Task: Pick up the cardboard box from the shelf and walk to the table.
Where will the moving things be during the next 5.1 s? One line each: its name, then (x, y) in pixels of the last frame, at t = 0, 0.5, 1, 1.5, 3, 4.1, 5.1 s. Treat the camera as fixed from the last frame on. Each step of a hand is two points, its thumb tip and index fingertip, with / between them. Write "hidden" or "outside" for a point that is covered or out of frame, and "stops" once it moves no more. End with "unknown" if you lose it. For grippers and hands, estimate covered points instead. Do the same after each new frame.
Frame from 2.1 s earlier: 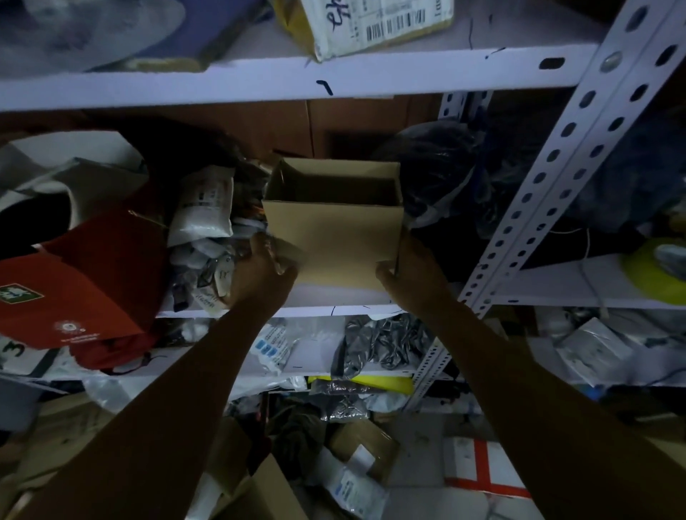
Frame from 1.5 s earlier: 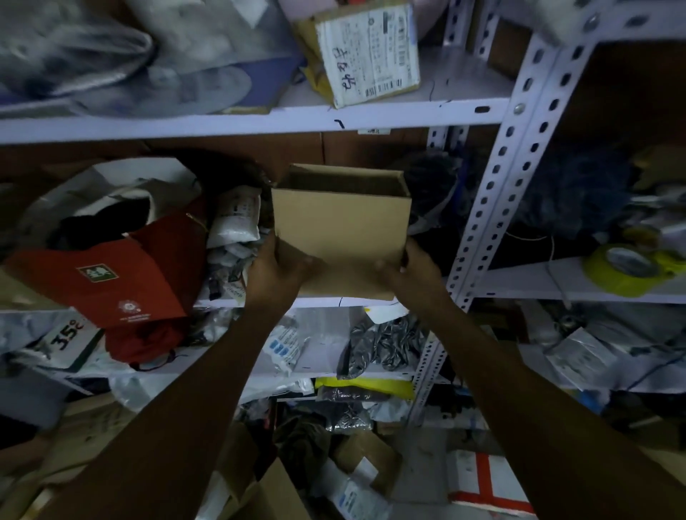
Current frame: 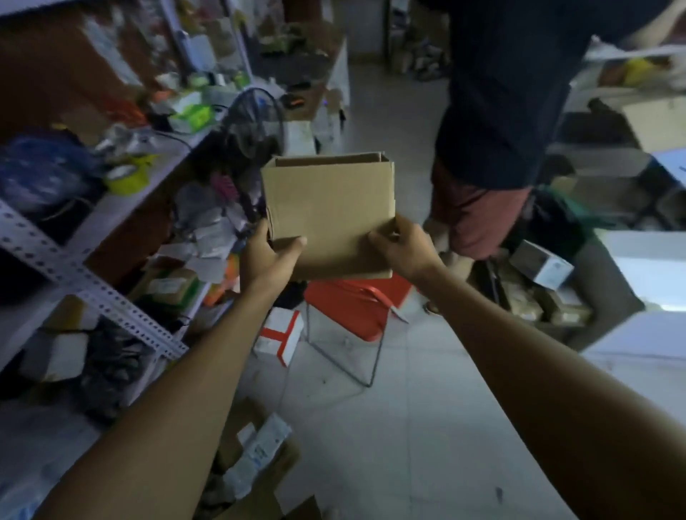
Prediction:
small brown cardboard box: (330, 218) (579, 309) outside outside outside outside outside
left hand: (304, 238)/(288, 222) (532, 314)/(516, 292) outside outside outside outside outside
right hand: (371, 234)/(379, 226) (613, 341)/(616, 324) outside outside outside outside outside

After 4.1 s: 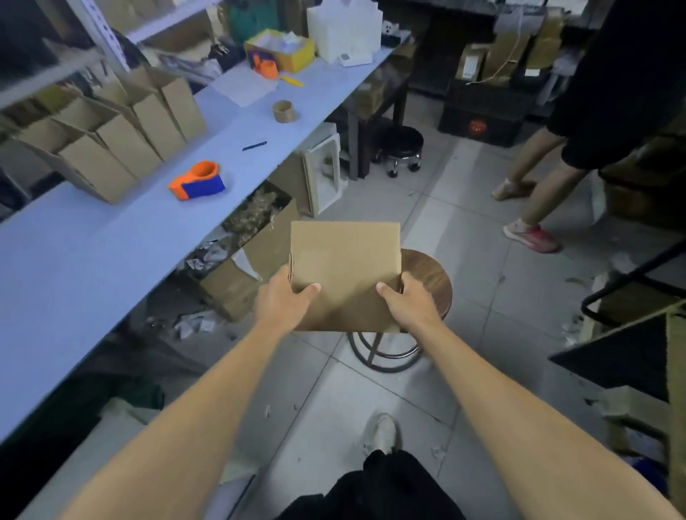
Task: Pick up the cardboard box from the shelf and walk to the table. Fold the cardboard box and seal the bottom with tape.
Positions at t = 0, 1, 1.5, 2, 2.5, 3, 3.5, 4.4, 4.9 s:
small brown cardboard box: (345, 276) (238, 133) (209, 109) (203, 97) (179, 115) (171, 137) (176, 144) (170, 180) (164, 204)
left hand: (317, 282)/(300, 277) (216, 139)/(208, 140) (191, 115)/(178, 121) (190, 103)/(176, 113) (167, 119)/(153, 130) (160, 143)/(145, 150) (164, 153)/(150, 155) (162, 194)/(145, 206) (174, 205)/(147, 233)
right hand: (381, 281)/(389, 289) (263, 128)/(266, 132) (230, 99)/(234, 103) (221, 84)/(223, 90) (193, 100)/(195, 107) (183, 121)/(187, 128) (189, 125)/(195, 136) (192, 156)/(183, 147) (180, 192)/(167, 183)

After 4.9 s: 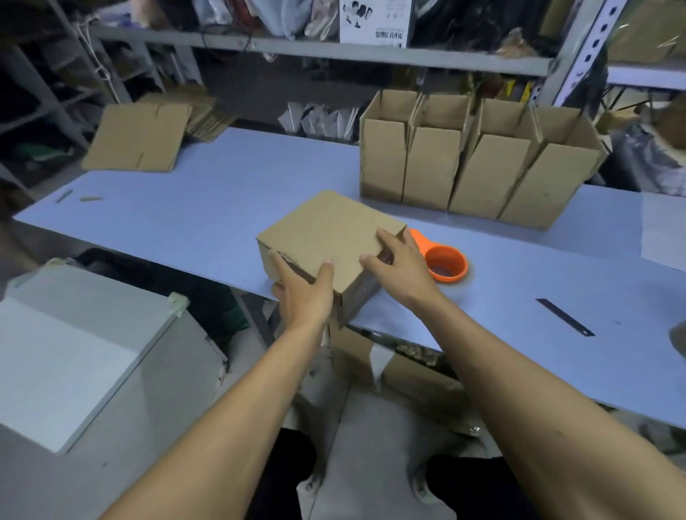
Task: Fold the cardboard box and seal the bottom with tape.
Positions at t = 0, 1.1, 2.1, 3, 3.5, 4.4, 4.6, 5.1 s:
small brown cardboard box: (330, 247) (359, 249) (360, 250) (365, 250) (362, 250) (359, 247) (361, 244) (346, 251)
orange and blue tape dispenser: (439, 261) (439, 261) (439, 261) (439, 261) (439, 261) (451, 242) (450, 250) (479, 236)
left hand: (327, 260)/(271, 250) (339, 286)/(339, 257) (331, 278)/(339, 266) (357, 285)/(359, 274) (352, 285)/(356, 272) (359, 282)/(369, 266) (362, 279)/(371, 266) (370, 285)/(375, 271)
right hand: (363, 256)/(380, 233) (375, 277)/(371, 268) (374, 282)/(366, 268) (392, 278)/(386, 280) (400, 275)/(393, 271) (437, 238)/(432, 237) (417, 230)/(430, 239) (488, 235)/(483, 217)

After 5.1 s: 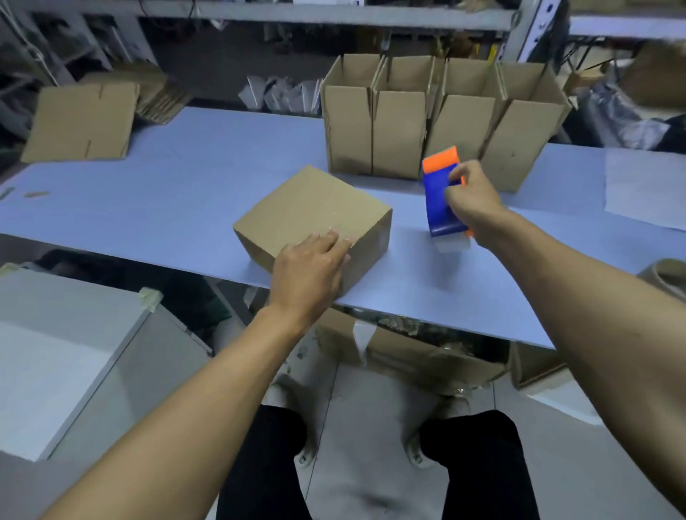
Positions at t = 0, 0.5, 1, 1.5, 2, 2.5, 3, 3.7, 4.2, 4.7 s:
small brown cardboard box: (314, 225) (307, 241) (312, 248) (312, 248) (312, 248) (312, 248) (315, 241) stops
orange and blue tape dispenser: (446, 198) (443, 239) (430, 243) (435, 250) (441, 243) (450, 245) (446, 246) (437, 249) (439, 248) (433, 251)
left hand: (341, 258)/(344, 244) (362, 250)/(361, 246) (375, 175)/(383, 204) (393, 206)/(397, 214) (386, 210)/(393, 217) (361, 200)/(369, 205) (348, 202)/(348, 213) (355, 205)/(333, 200) (360, 208)/(339, 200) (381, 215)/(381, 196)
right hand: (456, 197)/(449, 179) (419, 251)/(438, 236) (414, 272)/(424, 230) (416, 254)/(424, 220) (401, 233)/(415, 180) (410, 242)/(423, 201) (410, 247)/(420, 211) (403, 248)/(410, 213) (404, 248)/(411, 211) (396, 253)/(406, 218)

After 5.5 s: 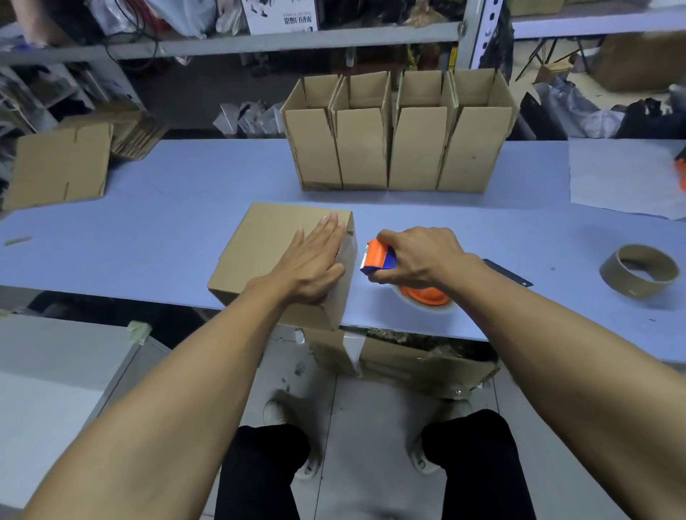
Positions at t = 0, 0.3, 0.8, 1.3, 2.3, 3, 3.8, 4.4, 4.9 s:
small brown cardboard box: (284, 261) (283, 260) (282, 259) (276, 262) (294, 271) (283, 263) (286, 260) stops
orange and blue tape dispenser: (402, 271) (389, 266) (395, 274) (406, 256) (409, 274) (401, 280) (398, 279) (399, 284) (387, 279)
left hand: (335, 262)/(339, 218) (346, 259)/(342, 224) (347, 253)/(344, 213) (340, 204)/(341, 206) (300, 214)/(299, 232) (313, 236)/(300, 241) (349, 265)/(343, 223) (338, 269)/(340, 226) (338, 252)/(324, 214)
right hand: (368, 270)/(383, 242) (353, 267)/(373, 250) (354, 277)/(375, 264) (375, 263)/(387, 228) (374, 264)/(388, 231) (367, 275)/(384, 244) (360, 276)/(376, 246) (362, 281)/(379, 255) (347, 277)/(366, 260)

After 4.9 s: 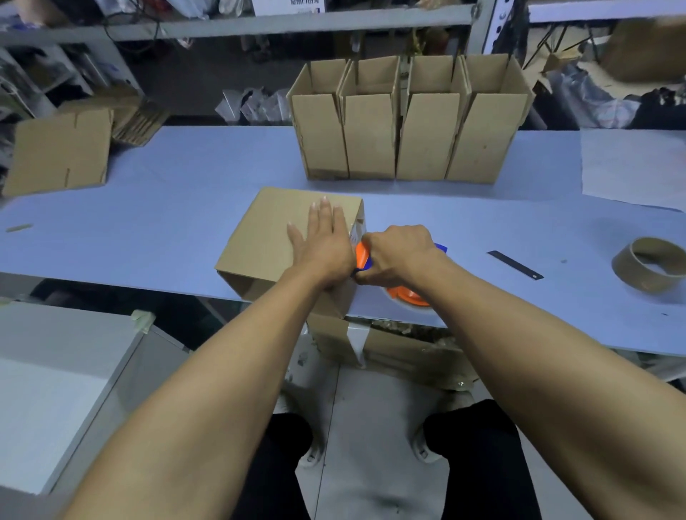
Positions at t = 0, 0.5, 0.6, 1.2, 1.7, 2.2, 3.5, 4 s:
small brown cardboard box: (293, 247) (290, 248) (291, 248) (294, 235) (308, 230) (309, 231) (301, 234) (312, 234)
orange and blue tape dispenser: (399, 270) (405, 272) (411, 261) (437, 267) (436, 281) stops
left hand: (347, 242)/(332, 203) (346, 250)/(333, 203) (346, 249)/(336, 204) (304, 262)/(308, 252) (314, 261)/(318, 248) (312, 266)/(312, 253) (308, 162)/(306, 135) (285, 205)/(278, 199)
right hand: (355, 268)/(374, 250) (363, 272)/(387, 250) (370, 260)/(397, 230) (417, 268)/(412, 243) (320, 257)/(329, 262) (334, 259)/(339, 263) (339, 263)/(332, 169) (341, 199)/(353, 163)

